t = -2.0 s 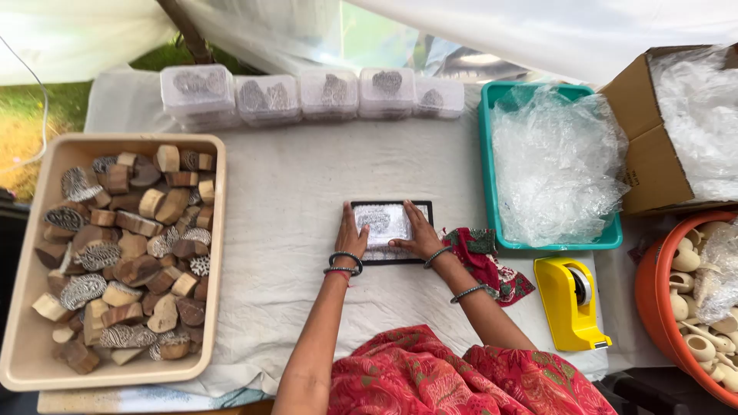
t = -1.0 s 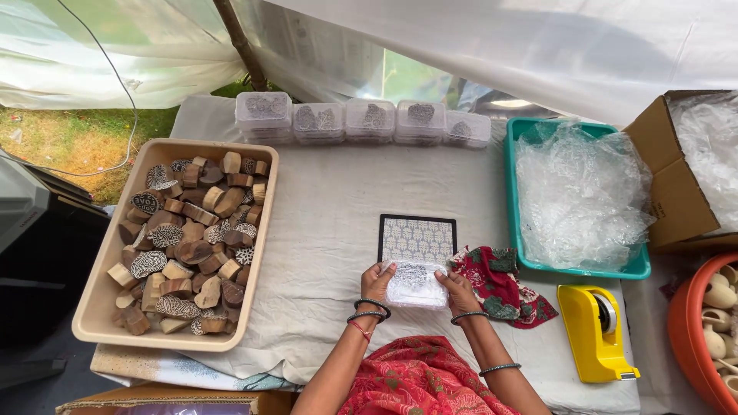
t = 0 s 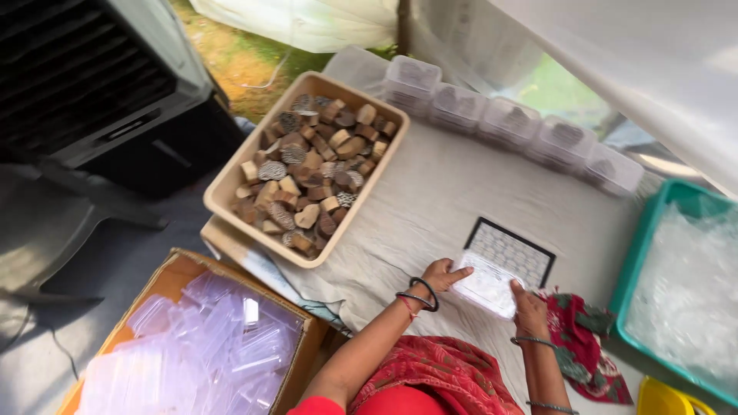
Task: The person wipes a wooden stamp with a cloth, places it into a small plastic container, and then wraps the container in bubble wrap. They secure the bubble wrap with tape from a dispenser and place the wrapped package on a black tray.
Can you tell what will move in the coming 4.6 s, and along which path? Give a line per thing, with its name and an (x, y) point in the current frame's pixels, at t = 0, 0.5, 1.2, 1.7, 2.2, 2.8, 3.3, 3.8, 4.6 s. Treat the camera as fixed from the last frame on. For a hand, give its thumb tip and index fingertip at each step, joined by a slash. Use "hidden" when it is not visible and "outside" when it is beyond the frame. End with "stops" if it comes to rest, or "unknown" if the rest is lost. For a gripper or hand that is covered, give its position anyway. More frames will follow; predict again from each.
clear plastic container with wrapped stamp: (485, 285) (473, 274) (559, 230) (642, 162) (633, 163) (641, 155) (621, 160) stops
left hand: (471, 270)/(456, 273) (459, 256)/(450, 259) (494, 247)/(482, 238) (481, 282)/(474, 250) (481, 282)/(475, 252) (483, 284)/(476, 252) outside unknown
right hand: (516, 282)/(509, 294) (500, 282)/(492, 288) (557, 262)/(551, 263) (646, 193)/(642, 198) (636, 194)/(642, 200) (592, 187)/(599, 166) (552, 246)/(559, 225) (508, 311)/(510, 290) (520, 275)/(530, 259)

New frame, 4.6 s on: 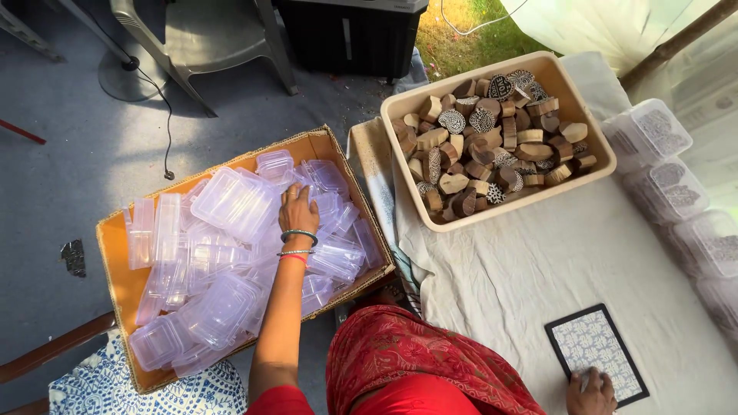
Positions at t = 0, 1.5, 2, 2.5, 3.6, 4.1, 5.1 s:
empty hinged plastic container: hidden (218, 192) (441, 223) (563, 316) (562, 293) (543, 297) (582, 323)
empty hinged plastic container: hidden (255, 209) (463, 242) (567, 339) (566, 337) (319, 191) hidden
left hand: (315, 203)/(308, 186) (218, 191)/(209, 188) (409, 204)/(407, 206) (554, 291)/(551, 293) (540, 297)/(535, 274) (314, 191)/(303, 175) (575, 309)/(579, 318)
right hand: (574, 369)/(595, 365) (573, 377)/(598, 373) (561, 388)/(583, 381) (580, 364)/(595, 363) (548, 358)/(583, 344) (551, 324)/(595, 335) outside

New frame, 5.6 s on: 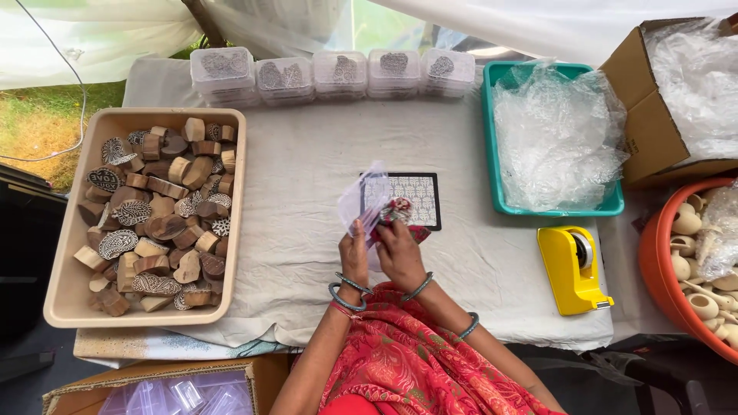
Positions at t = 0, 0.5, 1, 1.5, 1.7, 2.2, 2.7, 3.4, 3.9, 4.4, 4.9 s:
empty hinged plastic container: (364, 205) (358, 212) (383, 252) (373, 246) (375, 246) (362, 238) (336, 220) (366, 199) (342, 203) (343, 188) (368, 212)
red and green patterned cloth: (399, 219) (361, 242) (346, 242) (314, 241) (319, 236) (351, 233) (365, 252) (374, 244) (429, 241) (410, 250) (410, 205)
left hand: (354, 221)/(372, 215) (342, 221)/(356, 211) (372, 244)/(374, 233) (371, 234)/(377, 226) (362, 234)/(374, 224) (338, 229)/(361, 217) (311, 229)/(328, 208) (346, 205)/(364, 203) (300, 212)/(328, 201) (309, 202)/(335, 199) (337, 198)/(352, 194)
right hand: (380, 247)/(376, 230) (381, 263)/(374, 247) (379, 236)/(368, 215) (381, 225)/(375, 207) (384, 226)/(376, 209) (374, 230)/(371, 210) (385, 238)/(376, 223) (385, 246)/(381, 237) (439, 235)/(437, 224) (385, 249)/(383, 232) (422, 201)/(414, 193)

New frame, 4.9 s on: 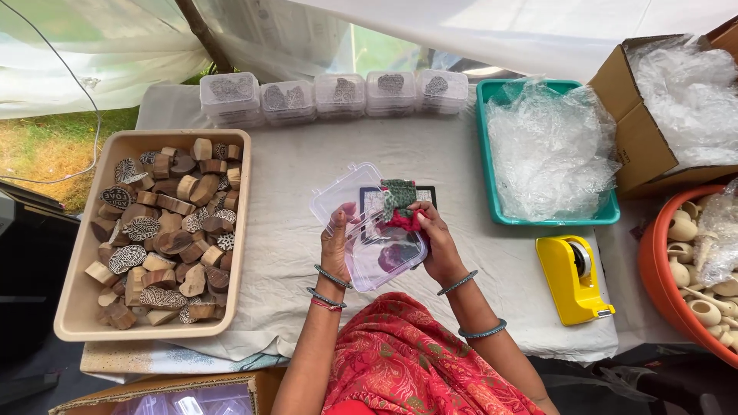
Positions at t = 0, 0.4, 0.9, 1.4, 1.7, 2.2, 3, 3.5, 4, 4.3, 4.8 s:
empty hinged plastic container: (369, 227) (393, 237) (363, 225) (331, 208) (354, 209) (373, 216) (391, 239) (386, 258) (379, 264) (381, 270) (373, 255)
red and green patterned cloth: (401, 210) (407, 234) (442, 214) (423, 233) (383, 239) (404, 234) (413, 199) (363, 235) (385, 245) (388, 247) (419, 234)
left hand: (339, 214)/(353, 211) (366, 220)/(366, 197) (335, 219)/(355, 216) (312, 224)/(312, 210) (348, 229)/(356, 216) (357, 231)/(363, 220) (373, 237)/(378, 226) (380, 264)/(379, 257) (375, 242)/(378, 228) (374, 241)/(384, 242) (342, 234)/(354, 222)
right hand: (420, 215)/(413, 207) (422, 213)/(400, 209) (467, 204)/(457, 197) (424, 228)/(428, 219) (376, 256)/(377, 246) (422, 225)/(417, 207) (415, 216)/(415, 203) (373, 251)/(370, 233) (382, 265)/(380, 257) (387, 236)/(378, 226) (424, 222)/(421, 212)

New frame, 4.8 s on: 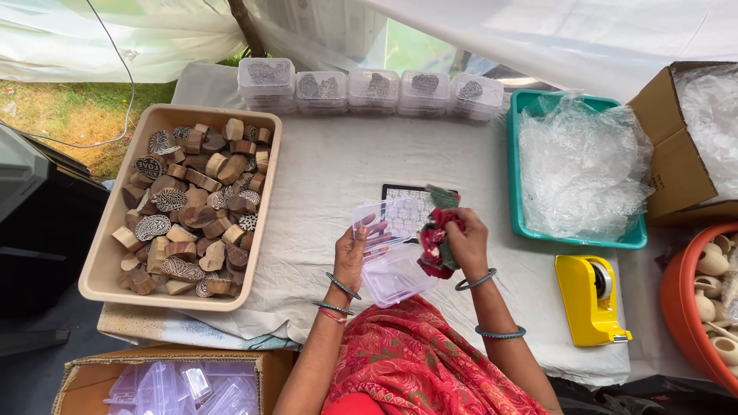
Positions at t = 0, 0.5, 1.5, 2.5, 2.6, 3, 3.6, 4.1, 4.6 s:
empty hinged plastic container: (393, 250) (401, 268) (376, 273) (399, 201) (406, 206) (384, 201) (415, 201) (384, 192) (431, 194)
red and green patterned cloth: (439, 234) (436, 260) (436, 281) (455, 188) (435, 191) (458, 227) (425, 233) (460, 232) (449, 239)
left hand: (365, 227)/(376, 215) (392, 241)/(396, 235) (364, 251)/(368, 228) (390, 201)/(396, 201) (400, 202)/(406, 200) (376, 201)/(381, 200) (401, 200)/(407, 194) (380, 203)/(386, 201) (432, 209)/(433, 205)
right hand: (446, 223)/(444, 213) (428, 263)/(433, 246) (442, 291)/(436, 279) (454, 199)/(444, 192) (449, 195)/(435, 194) (466, 228)/(462, 216) (445, 212)/(433, 206) (489, 220)/(484, 211) (445, 244)/(464, 235)

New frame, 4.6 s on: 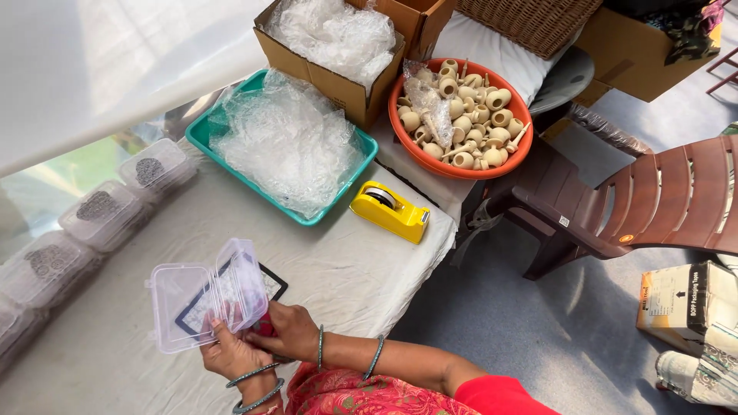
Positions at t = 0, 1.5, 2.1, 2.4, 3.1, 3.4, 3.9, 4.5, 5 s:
empty hinged plastic container: (210, 296) (255, 308) (252, 309) (244, 311) (227, 288) stops
red and green patterned cloth: (259, 317) (363, 256) stops
left hand: (215, 319)/(214, 312) (257, 340)/(207, 334) (255, 345)/(207, 335) (257, 343)/(213, 335) outside outside outside outside outside
right hand: (253, 337)/(259, 309) (237, 288)/(246, 281) (249, 285)/(261, 279) (316, 295)/(317, 291) (277, 316)/(260, 294) (251, 353)/(234, 335) (342, 292)/(338, 275) (328, 306)/(326, 294) (345, 272)/(345, 254)

